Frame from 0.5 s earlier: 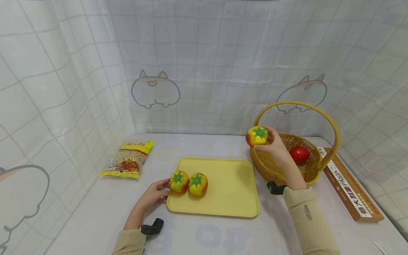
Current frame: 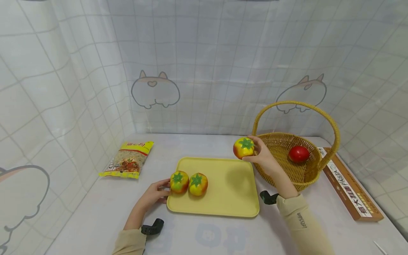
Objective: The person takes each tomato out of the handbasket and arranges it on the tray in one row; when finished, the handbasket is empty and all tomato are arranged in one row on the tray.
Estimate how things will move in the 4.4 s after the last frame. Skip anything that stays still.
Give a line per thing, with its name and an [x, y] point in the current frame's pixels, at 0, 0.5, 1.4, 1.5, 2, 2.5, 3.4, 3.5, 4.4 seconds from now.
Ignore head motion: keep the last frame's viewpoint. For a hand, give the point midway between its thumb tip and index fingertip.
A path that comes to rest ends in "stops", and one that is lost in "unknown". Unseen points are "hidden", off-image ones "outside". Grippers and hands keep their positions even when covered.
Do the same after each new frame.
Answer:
yellow-red tomato with green top: [244, 148] [232, 160] [220, 176] [219, 178] [218, 183] stops
right hand: [240, 148] [228, 160] [215, 177] [214, 178] [214, 185] [213, 183] [236, 159] [239, 157] [267, 139]

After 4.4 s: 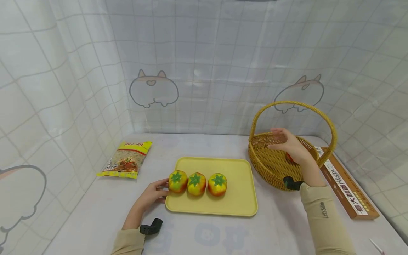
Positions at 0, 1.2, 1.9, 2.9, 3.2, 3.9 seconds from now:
yellow-red tomato with green top: [297, 154] [297, 154] [297, 154] [296, 156] [294, 154] [289, 134]
right hand: [266, 138] [283, 132] [288, 139] [284, 154] [283, 150] [286, 129]

